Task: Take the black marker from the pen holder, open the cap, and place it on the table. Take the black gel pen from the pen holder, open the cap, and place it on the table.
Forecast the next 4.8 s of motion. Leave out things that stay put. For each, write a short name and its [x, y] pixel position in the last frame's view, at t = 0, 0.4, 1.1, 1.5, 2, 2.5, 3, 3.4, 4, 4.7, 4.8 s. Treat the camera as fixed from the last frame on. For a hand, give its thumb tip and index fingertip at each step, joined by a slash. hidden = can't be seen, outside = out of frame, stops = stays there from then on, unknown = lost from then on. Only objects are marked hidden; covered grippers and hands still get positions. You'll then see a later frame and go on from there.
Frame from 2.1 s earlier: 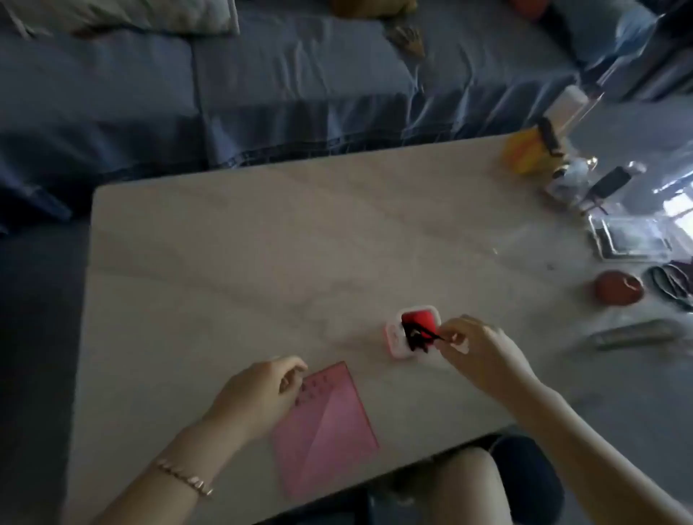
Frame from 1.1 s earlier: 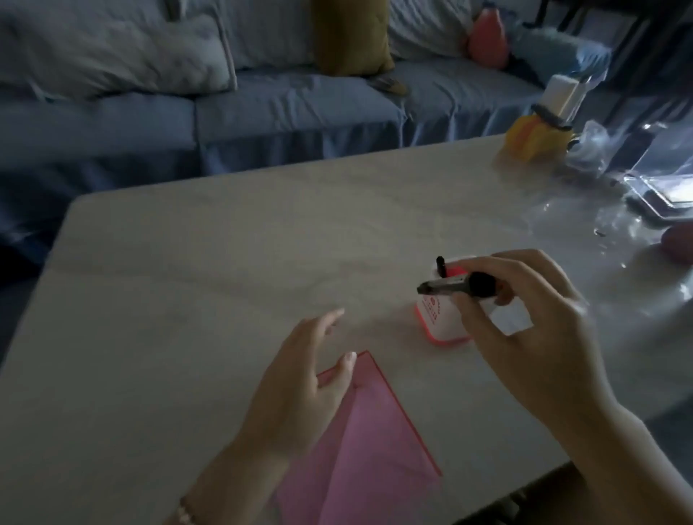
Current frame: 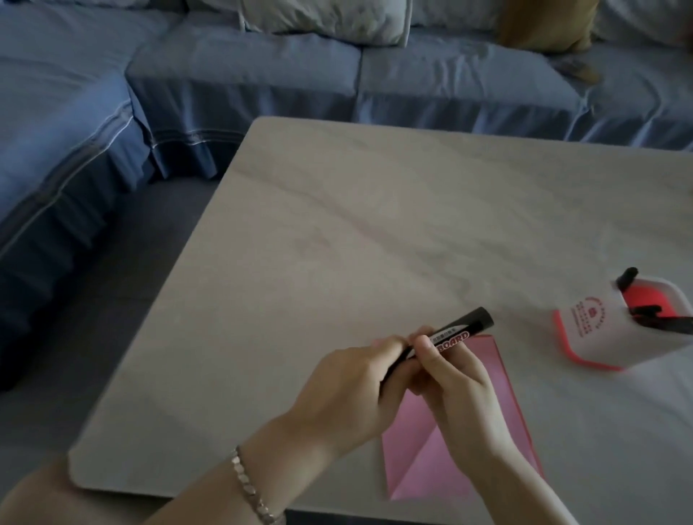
thick black whiteboard marker: [446, 336] [408, 291] [338, 304] [361, 295] stops
wide black marker cap: [394, 367] [303, 352] [311, 312] [323, 308] [315, 313] stops
black gel pen: hidden hidden hidden hidden [669, 315] [620, 319] [472, 323] [479, 321] [387, 288] [402, 290] [402, 290]
black pen cap: hidden hidden hidden hidden hidden [562, 331] [420, 349] [424, 346] [304, 339] [382, 307] [388, 304]
left hand: [422, 355]/[424, 356] [335, 335]/[315, 313] [319, 309]/[310, 297] [334, 320]/[330, 296] [427, 331]/[434, 337] [462, 336]/[453, 294] [427, 346]/[441, 359] [436, 347]/[433, 351] [316, 336]/[318, 329] [382, 306]/[380, 302] [386, 307]/[385, 300]
right hand: [410, 341]/[403, 349] [396, 289]/[392, 271] [335, 296]/[350, 314] [485, 332]/[471, 321] [638, 307]/[629, 306] [551, 309]/[551, 291] [424, 338]/[418, 335] [422, 337]/[412, 337] [377, 282]/[379, 284] [495, 351]/[486, 346] [530, 348]/[522, 339]

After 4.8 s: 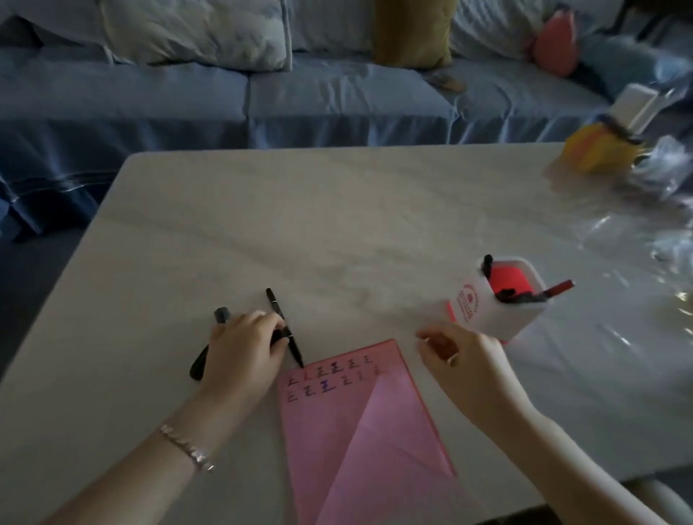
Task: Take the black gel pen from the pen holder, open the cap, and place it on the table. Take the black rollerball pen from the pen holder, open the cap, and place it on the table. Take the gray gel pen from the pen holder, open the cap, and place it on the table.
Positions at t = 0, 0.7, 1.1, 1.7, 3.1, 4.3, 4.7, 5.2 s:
black pen cap: [278, 334] [270, 339] stops
black rollerball pen: hidden [527, 285] [347, 339] [328, 356] [317, 317] [329, 310] stops
black pen cap: hidden hidden [311, 357] [302, 381] [278, 329] [309, 323] stops
gray gel pen: hidden hidden hidden hidden hidden [521, 288] [387, 322] [368, 349]
small gray pen cap: hidden hidden hidden hidden hidden hidden [340, 343] [326, 376]
left hand: [282, 336]/[281, 329] [319, 347]/[326, 341] [338, 358]/[335, 322] [319, 378]/[325, 386] [288, 327]/[276, 333] [339, 336]/[346, 331] [343, 348]/[345, 314] [333, 381]/[352, 369]
right hand: [416, 347]/[408, 340] [506, 284]/[503, 276] [373, 317]/[370, 311] [310, 372]/[299, 379] [317, 312]/[325, 320] [509, 295]/[510, 288] [410, 305]/[404, 300] [333, 362]/[324, 363]

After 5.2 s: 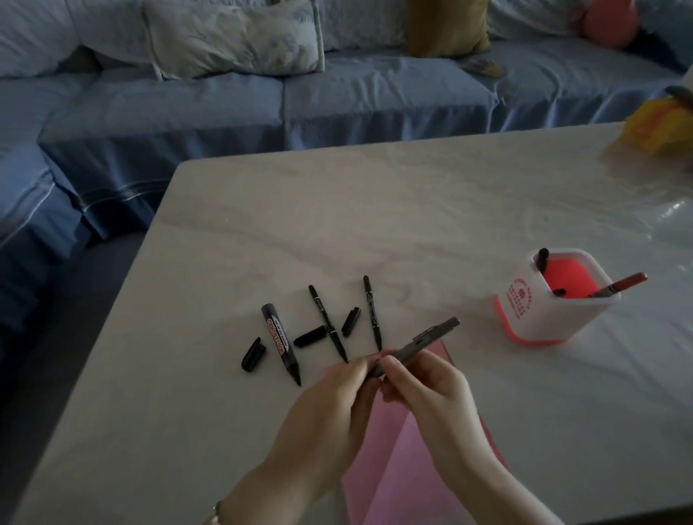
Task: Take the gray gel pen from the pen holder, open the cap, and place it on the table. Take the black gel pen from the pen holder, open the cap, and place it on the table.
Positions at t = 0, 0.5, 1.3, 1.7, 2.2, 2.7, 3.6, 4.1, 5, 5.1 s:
gray gel pen: [417, 345] [419, 352] [410, 309] [412, 314] stops
small gray pen cap: [374, 371] [381, 378] [337, 375] [395, 308] [398, 316] [402, 324] stops
black gel pen: [542, 260] [542, 260] [542, 260] [542, 260] [542, 260] [542, 260] [421, 362] [418, 376] [455, 311] [455, 308]
black pen cap: hidden hidden hidden hidden hidden hidden [371, 390] [374, 412] [335, 407] [337, 406]
left hand: [383, 377]/[400, 365] [390, 386]/[388, 386] [350, 374]/[350, 367] [401, 304]/[401, 298] [408, 310]/[404, 298] [377, 358]/[395, 368] [385, 390]/[399, 377] [402, 397]/[403, 407] [346, 407]/[359, 400] [348, 407]/[361, 392]
right hand: [380, 358]/[371, 359] [386, 362]/[375, 370] [399, 305]/[407, 302] [414, 309]/[418, 310] [518, 314]/[514, 297] [555, 283]/[550, 278] [383, 370]/[375, 372] [382, 381]/[375, 402] [447, 307]/[452, 297] [446, 303]/[456, 292]

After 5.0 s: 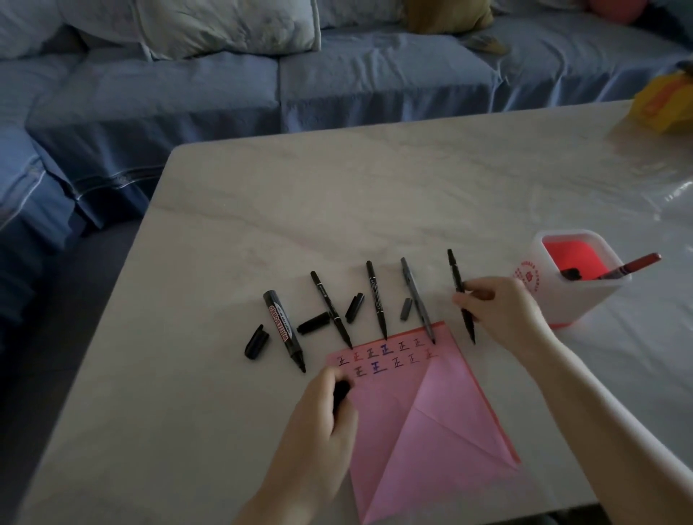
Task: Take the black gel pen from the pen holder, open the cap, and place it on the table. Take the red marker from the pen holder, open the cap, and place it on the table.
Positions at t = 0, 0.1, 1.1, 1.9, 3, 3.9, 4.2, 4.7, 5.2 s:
black pen cap: [341, 393] [343, 391] [445, 303] [438, 305] stops
black gel pen: [571, 274] [571, 274] [572, 275] [431, 331] [461, 359] [512, 313] [501, 314] [503, 320] [503, 320]
black pen cap: hidden hidden hidden [454, 314] [415, 381] [356, 366] [378, 377] [490, 313] [481, 328]
left hand: [352, 392]/[366, 385] [354, 392]/[367, 377] [452, 300]/[443, 294] [394, 358]/[410, 361] [436, 389]/[446, 385] [366, 358]/[377, 355] [393, 368]/[392, 372] [495, 305]/[485, 299] [481, 319]/[483, 310]
right hand: [452, 291]/[457, 281] [451, 287]/[461, 276] [561, 269]/[573, 252] [443, 325]/[437, 314] [417, 371]/[408, 377] [499, 311]/[490, 318] [492, 307]/[507, 327] [619, 305]/[618, 299] [613, 263]/[611, 267]

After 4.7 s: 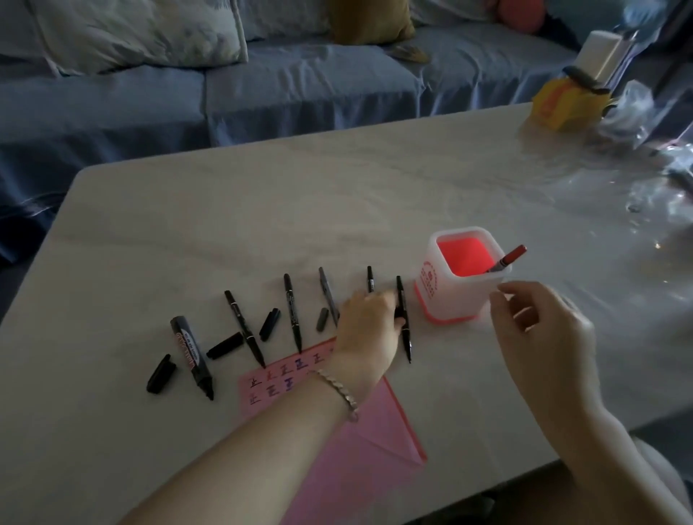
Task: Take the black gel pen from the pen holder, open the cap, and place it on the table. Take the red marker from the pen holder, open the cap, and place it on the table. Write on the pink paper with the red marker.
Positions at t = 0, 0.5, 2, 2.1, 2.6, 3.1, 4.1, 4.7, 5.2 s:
black pen cap: [398, 314] [393, 330] stops
red twin-tip marker: [507, 260] [502, 259] [308, 423] [309, 428] [343, 414] [336, 422] [316, 393] stops
red marker cap: hidden hidden [236, 474] [233, 482] [118, 450] [98, 451] stops
left hand: [400, 307]/[392, 301] [379, 323]/[383, 314] [277, 460]/[287, 454] [278, 464]/[285, 457] [108, 460]/[120, 438] [282, 511]/[281, 463] stops
right hand: [494, 296]/[494, 290] [494, 256]/[496, 260] [256, 428]/[290, 439] [252, 436]/[288, 442] [313, 400]/[315, 419] [294, 395]/[289, 391] [269, 381]/[276, 409] stops

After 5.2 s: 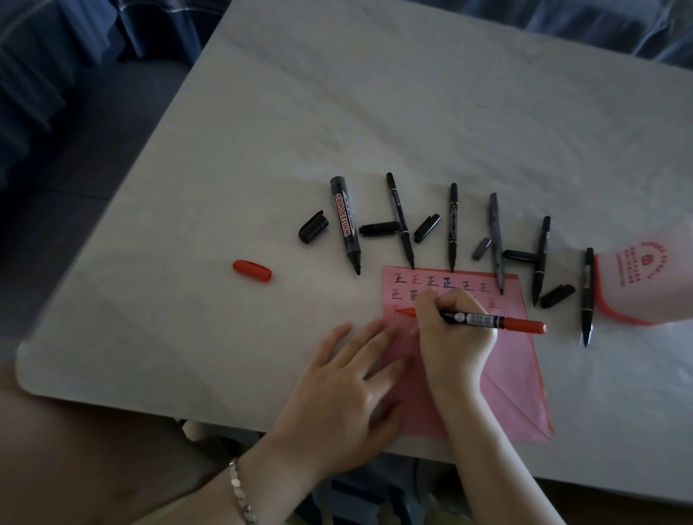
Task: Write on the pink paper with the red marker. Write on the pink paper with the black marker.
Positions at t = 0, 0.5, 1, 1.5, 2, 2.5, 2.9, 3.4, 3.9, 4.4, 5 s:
thick black whiteboard marker: [345, 223] [345, 223] [345, 223] [345, 223] [345, 223] [345, 223] [343, 215] [550, 284] [496, 316] [484, 321] [483, 320]
red twin-tip marker: [472, 319] [469, 319] [478, 320] [540, 312] [463, 188] [300, 250] stops
left hand: [400, 407]/[401, 365] [400, 407]/[403, 365] [400, 405]/[399, 363] [401, 401]/[395, 370] [303, 349]/[313, 327] [303, 355]/[315, 331] [304, 354]/[314, 333] [378, 375]/[384, 345] [399, 405]/[404, 368] [401, 404]/[408, 361] [400, 403]/[409, 362]
right hand: [425, 287]/[425, 318] [420, 287]/[422, 319] [433, 290]/[431, 320] [478, 276]/[478, 283] [406, 201]/[396, 222] [316, 223]/[336, 226] [346, 233]/[358, 229] [494, 273]/[502, 272] [437, 285]/[449, 291] [434, 292]/[449, 313] [435, 292]/[450, 313]

